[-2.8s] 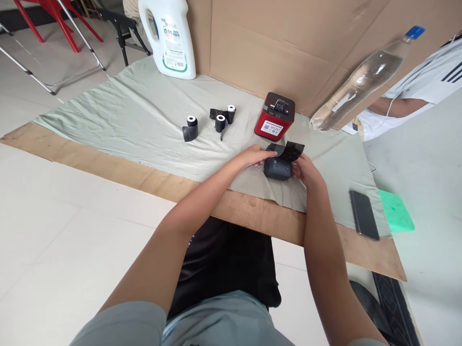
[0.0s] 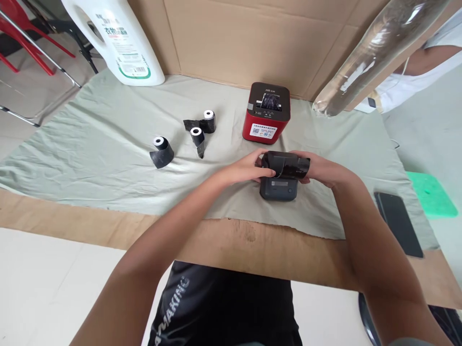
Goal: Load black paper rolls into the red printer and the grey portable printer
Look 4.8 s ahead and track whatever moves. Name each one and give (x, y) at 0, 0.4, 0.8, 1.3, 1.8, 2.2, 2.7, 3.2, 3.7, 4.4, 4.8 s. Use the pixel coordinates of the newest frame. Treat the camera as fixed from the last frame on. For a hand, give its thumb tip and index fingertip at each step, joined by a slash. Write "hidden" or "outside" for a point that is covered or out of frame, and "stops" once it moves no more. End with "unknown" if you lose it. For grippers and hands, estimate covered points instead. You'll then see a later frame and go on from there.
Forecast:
grey portable printer: (279, 181) (280, 180) (279, 179) (280, 178) (281, 171) (301, 148) (308, 130) (314, 133) stops
red printer with black lid: (266, 113) (266, 113) (266, 113) (266, 113) (266, 113) (266, 113) (266, 113) (270, 120) (254, 161) stops
left hand: (275, 174)/(275, 156) (275, 172)/(275, 156) (274, 175)/(275, 153) (273, 167)/(273, 152) (272, 157)/(270, 151) (271, 159)/(270, 146) (254, 137)/(254, 128) (249, 110)/(256, 104) (226, 169)/(232, 150) (221, 179)/(234, 167) (218, 177)/(233, 167)
right hand: (286, 176)/(283, 166) (285, 172)/(282, 163) (283, 170)/(283, 161) (292, 152)/(284, 154) (266, 185)/(308, 155) (285, 156)/(323, 134) (294, 129)/(328, 110) (263, 136)/(287, 106) (250, 188)/(275, 149) (256, 189)/(273, 159) (257, 189)/(272, 156)

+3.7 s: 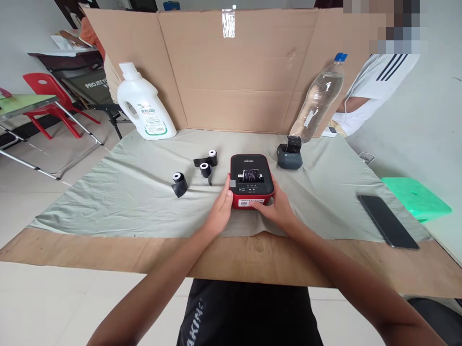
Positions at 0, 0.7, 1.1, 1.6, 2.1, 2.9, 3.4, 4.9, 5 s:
thin crinkled black paper roll: hidden hidden hidden (248, 164) (248, 164) (251, 173) (252, 160) hidden (164, 178)
left hand: (230, 189)/(233, 176) (228, 198)/(236, 187) (225, 197)/(235, 188) (225, 198)/(235, 187) (226, 197)/(235, 187) (248, 179)/(244, 182) (251, 170)/(257, 155) (182, 164)/(177, 154) (201, 170)/(198, 162)
right hand: (251, 203)/(264, 171) (255, 203)/(263, 178) (256, 202)/(263, 176) (267, 155)/(257, 156) (257, 153)/(258, 172) (256, 173)/(272, 191) (261, 158)/(260, 165) (249, 170)/(246, 165) (249, 170)/(247, 164)

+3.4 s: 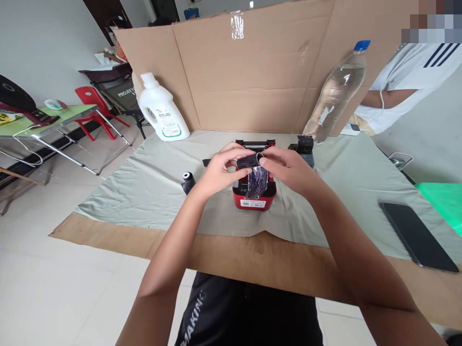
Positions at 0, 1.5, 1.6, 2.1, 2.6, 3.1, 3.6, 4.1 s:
black paper roll with white core: (211, 170) (211, 170) (211, 170) (217, 156) (246, 166) (245, 172) (250, 172) (260, 181)
thin crinkled black paper roll: (249, 161) hidden (171, 176) stops
left hand: (250, 171)/(257, 156) (191, 164)/(186, 154) (208, 170)/(205, 162) (218, 159)/(215, 137) (251, 167)/(251, 156) (247, 168)/(246, 160) (233, 173)/(238, 174) (249, 191)/(256, 191)
right hand: (260, 159)/(259, 166) (248, 171)/(246, 166) (249, 171)/(247, 166) (253, 166)/(252, 164) (256, 171)/(252, 162) (252, 174)/(247, 169) (260, 169)/(259, 166) (262, 173)/(258, 174)

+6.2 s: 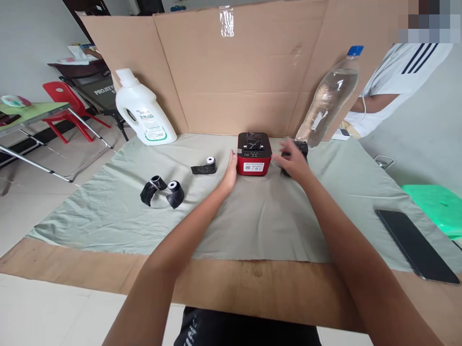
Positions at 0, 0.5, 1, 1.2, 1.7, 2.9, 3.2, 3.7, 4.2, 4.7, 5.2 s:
grey portable printer: (294, 161) (284, 185) (270, 210) (271, 210) (270, 210) (276, 224) stops
thick black paper roll: (175, 193) (175, 193) (175, 193) (175, 193) (175, 193) (175, 193) (175, 193) (175, 193) (175, 193) (176, 193) (238, 199)
black paper roll with long tail: hidden hidden hidden hidden hidden (270, 198) (216, 175) (202, 186) stops
right hand: (270, 157)/(282, 138) (274, 193)/(303, 168) (259, 222)/(293, 194) (259, 221)/(292, 194) (258, 220)/(289, 192) (313, 209)/(298, 206) (313, 204)/(303, 201) (306, 201)/(298, 199) (307, 200)/(298, 198) (308, 199)/(300, 198) (311, 197)/(304, 198)

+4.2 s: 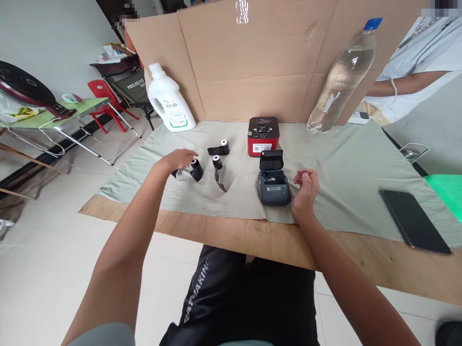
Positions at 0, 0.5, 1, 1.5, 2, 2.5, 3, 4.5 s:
grey portable printer: (274, 187) (274, 187) (274, 187) (274, 187) (274, 187) (274, 187) (269, 176) (272, 187)
thick black paper roll: (196, 170) (196, 169) (243, 165) (274, 174) (273, 175) (278, 176) (272, 174) hidden
left hand: (194, 162)/(197, 159) (202, 168)/(197, 161) (240, 171)/(246, 146) (270, 170)/(274, 166) (267, 175)/(273, 170) (280, 197)/(281, 189) (286, 206)/(291, 203) (268, 177)/(265, 165)
right hand: (306, 173)/(299, 173) (307, 172)/(301, 173) (309, 171)/(304, 172) (294, 173)/(296, 171) (283, 176)/(279, 167) (281, 178)/(277, 170) (280, 176)/(274, 172) (282, 178)/(282, 166)

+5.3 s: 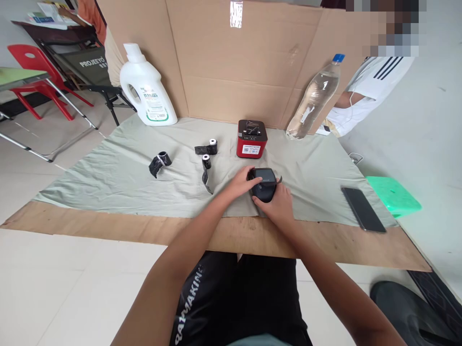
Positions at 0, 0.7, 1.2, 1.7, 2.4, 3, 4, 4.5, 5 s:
grey portable printer: (263, 185) (281, 140) (274, 139) (284, 142) stops
red printer with black lid: (251, 139) (251, 139) (251, 139) (255, 143) (255, 171) (255, 171) (255, 171) (255, 173) (256, 169)
left hand: (260, 176)/(257, 167) (269, 210)/(273, 194) (248, 157)/(255, 148) (241, 148)/(241, 141) (235, 188)/(235, 171) (239, 187)/(245, 173) (235, 185)/(242, 169) (240, 184)/(246, 169) (245, 182)/(250, 171)
right hand: (254, 198)/(271, 181) (274, 149)/(287, 143) (262, 150)/(275, 134) (253, 153)/(266, 132) (254, 188)/(273, 164) (255, 187)/(270, 164) (256, 187)/(271, 161) (265, 177)/(271, 153) unknown

